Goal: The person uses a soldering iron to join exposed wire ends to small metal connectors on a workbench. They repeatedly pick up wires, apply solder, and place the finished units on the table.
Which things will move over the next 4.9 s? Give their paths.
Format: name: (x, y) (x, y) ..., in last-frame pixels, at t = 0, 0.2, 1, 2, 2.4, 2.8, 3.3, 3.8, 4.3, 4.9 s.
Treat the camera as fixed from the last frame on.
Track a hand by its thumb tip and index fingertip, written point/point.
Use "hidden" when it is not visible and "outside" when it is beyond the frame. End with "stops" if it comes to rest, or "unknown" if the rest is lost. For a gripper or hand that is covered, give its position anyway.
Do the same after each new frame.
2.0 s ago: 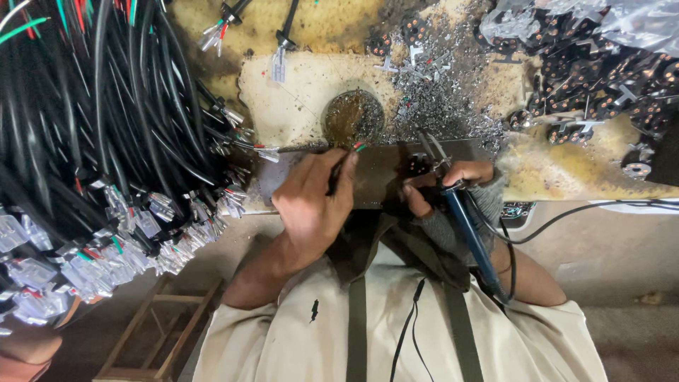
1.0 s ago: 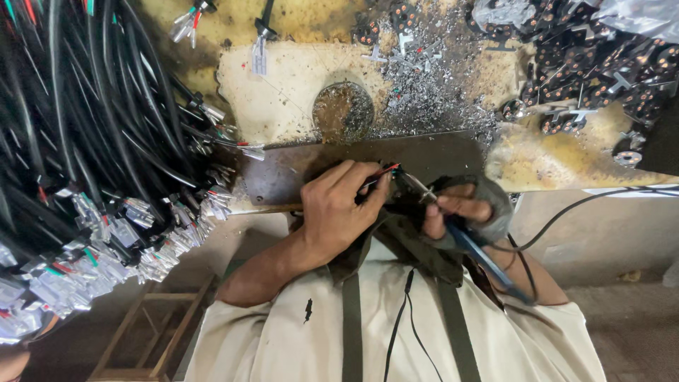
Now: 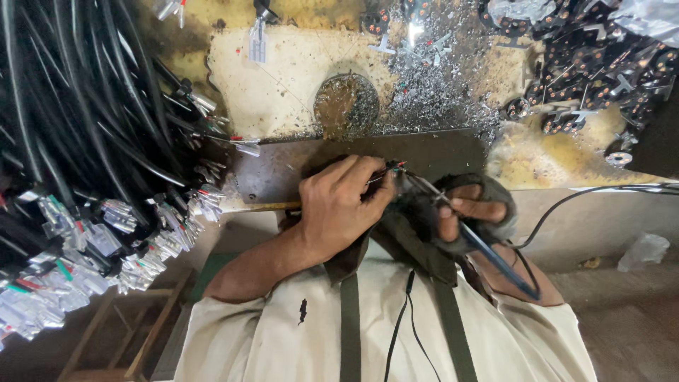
blue soldering iron: (473, 236) (461, 238) (470, 235) (433, 205) (433, 199) (429, 208) (408, 211) (423, 214) (455, 240) (456, 247)
black cable with colored wire ends: (370, 187) (370, 188) (372, 189) (351, 190) (349, 189) (332, 176) (346, 207) (352, 199) (361, 198) (366, 200)
small round contact connector: (394, 168) (394, 168) (394, 168) (388, 159) hidden hidden hidden hidden (378, 174) (381, 179)
left hand: (388, 175)/(380, 165) (388, 176)/(380, 170) (388, 174)/(379, 174) (382, 175)/(380, 164) (365, 168)/(362, 166) (355, 156)/(341, 164) (372, 188)/(374, 186) (371, 183)/(362, 182) (378, 185)/(366, 185) (380, 190)/(367, 188)
right hand: (441, 202)/(458, 202) (437, 208)/(452, 207) (439, 206)/(454, 205) (398, 167)/(397, 167) (391, 172)/(416, 165) (397, 187)/(400, 179) (391, 183)/(395, 178) (392, 193)/(399, 182) (421, 203)/(437, 206) (422, 223)/(436, 220)

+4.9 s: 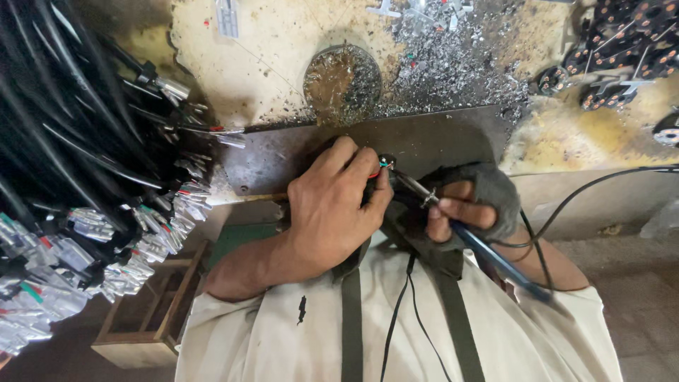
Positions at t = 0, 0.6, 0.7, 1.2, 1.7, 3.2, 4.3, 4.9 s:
blue soldering iron: (469, 236) (478, 235) (470, 238) (490, 225) (439, 199) (423, 207) (598, 189) (500, 181)
black cable with colored wire ends: (370, 187) (372, 187) (371, 187) (369, 187) (370, 184) (356, 189) (355, 181) (358, 182)
left hand: (386, 176)/(371, 173) (385, 176)/(372, 174) (385, 176)/(372, 174) (384, 175)/(371, 175) (385, 170)/(372, 171) (379, 169)/(373, 155) (377, 164)/(371, 153) (379, 163)/(374, 153)
right hand: (433, 208)/(447, 207) (439, 204)/(458, 198) (429, 208)/(445, 205) (457, 199)/(462, 193) (421, 194)/(418, 195) (413, 210)/(392, 197) (563, 133)/(575, 117) (438, 153)/(469, 144)

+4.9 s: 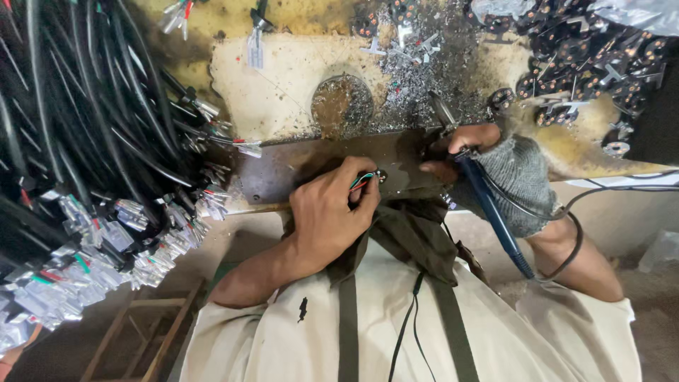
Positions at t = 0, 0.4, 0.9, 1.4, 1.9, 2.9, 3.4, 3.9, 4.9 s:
blue soldering iron: (480, 191) (448, 192) (427, 212) (429, 204) (437, 203) (483, 186) (489, 191) (458, 191) (463, 186)
black cable with colored wire ends: (355, 193) (353, 193) (351, 196) (312, 220) (305, 169) outside stops
black cable with colored wire ends: hidden hidden hidden hidden hidden (378, 183) (344, 221) (352, 200) (353, 203)
small round contact connector: (435, 146) hidden hidden hidden (386, 161) stops
left hand: (374, 178)/(369, 169) (371, 182)/(366, 172) (368, 184)/(361, 173) (325, 237)/(313, 210) (180, 99)/(161, 103) (349, 202)/(346, 176) (306, 244)/(312, 240) (380, 186)/(376, 176) (389, 199)/(388, 190)
right hand: (425, 169)/(450, 161) (420, 166)/(437, 137) (388, 183)/(418, 170) (385, 177)/(415, 166) (405, 164)/(416, 146) (448, 169)/(476, 151) (429, 167)/(475, 149) (404, 177)/(423, 163) (402, 174)/(442, 147)

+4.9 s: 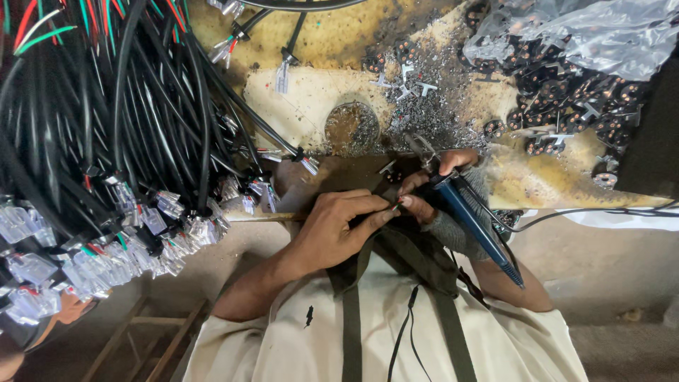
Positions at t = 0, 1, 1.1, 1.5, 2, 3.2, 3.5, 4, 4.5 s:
blue soldering iron: (463, 210) (429, 221) (417, 221) (462, 238) (447, 259) (451, 259) (467, 251) (441, 206) (440, 222)
black cable with colored wire ends: (359, 220) (331, 180) (340, 192) (354, 212) (362, 209) (371, 211) (370, 209) (367, 207) (352, 213)
left hand: (391, 216)/(391, 208) (342, 156)/(334, 160) (361, 178)/(351, 181) (380, 196)/(374, 192) (384, 193)/(375, 189) (388, 194)/(378, 193) (387, 194)/(376, 193) (386, 191)/(368, 195) (378, 192)/(376, 183)
right hand: (405, 196)/(443, 173) (397, 192)/(383, 196) (401, 189)/(392, 210) (424, 212)/(442, 200) (422, 226)/(434, 227) (434, 226)/(445, 228) (441, 227)/(454, 224) (395, 185)/(409, 161) (381, 182)/(378, 171)

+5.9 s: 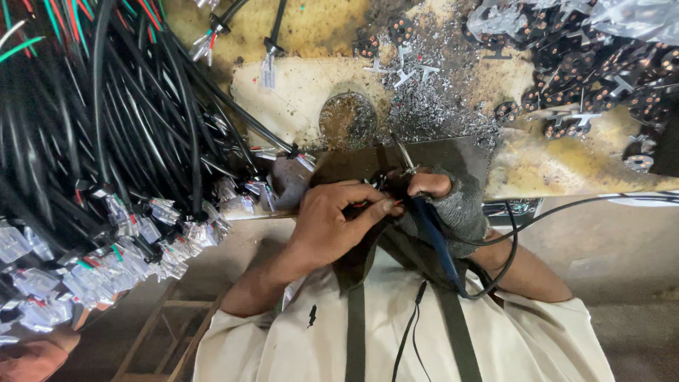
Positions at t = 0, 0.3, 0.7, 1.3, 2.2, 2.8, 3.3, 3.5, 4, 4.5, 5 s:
blue soldering iron: (426, 218) (425, 218) (446, 226) (458, 252) (462, 254) (465, 248) (539, 133) (519, 162) (479, 197) (463, 194) (447, 196)
black cable with colored wire ends: (352, 210) (349, 205) (363, 200) (369, 202) (368, 200) (368, 199) (367, 197) (370, 197) stops
small round contact connector: (378, 181) (381, 186) (384, 180) (392, 179) (390, 179) (388, 179) (386, 176) (389, 175) (389, 175) (393, 173) (395, 172)
left hand: (391, 206)/(392, 205) (377, 195)/(371, 191) (383, 187)/(373, 188) (389, 187)/(375, 188) (386, 184)/(373, 187) (386, 185)/(373, 188) (383, 178)/(372, 182) stops
right hand: (414, 186)/(413, 188) (409, 193)/(412, 196) (421, 201)/(439, 189) (439, 216)/(444, 220) (440, 215)/(440, 224) (442, 217)/(444, 225) (535, 90)/(544, 81) (559, 113)/(520, 116) (451, 161)/(463, 143) (410, 184)/(446, 153) (401, 169)/(434, 155)

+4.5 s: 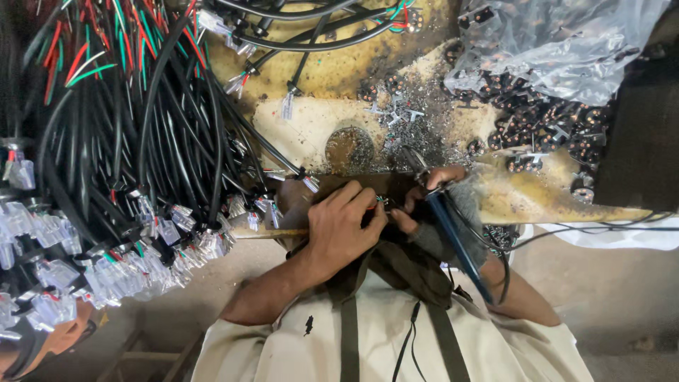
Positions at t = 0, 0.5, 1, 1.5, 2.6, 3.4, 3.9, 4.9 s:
blue soldering iron: (446, 221) (431, 224) (445, 221) (423, 232) (460, 226) (429, 241) (450, 222) (451, 255)
black cable with colored wire ends: (367, 218) (367, 217) (315, 118) (316, 46) (316, 46) (316, 46) (316, 46) hidden
black cable with colored wire ends: hidden hidden hidden hidden (373, 235) (351, 219) (348, 227) (354, 223)
left hand: (379, 204)/(368, 206) (378, 206)/(366, 208) (296, 177)/(288, 139) (259, 161)/(223, 135) (357, 254)/(345, 254) (377, 202)/(376, 194) (378, 217)/(375, 206) (375, 216)/(372, 204)
right hand: (399, 213)/(430, 184) (390, 201)/(420, 187) (404, 195)/(434, 183) (381, 207)/(409, 196) (419, 201)/(458, 187) (399, 226)/(390, 213) (393, 208)/(411, 196) (420, 225)/(436, 215)

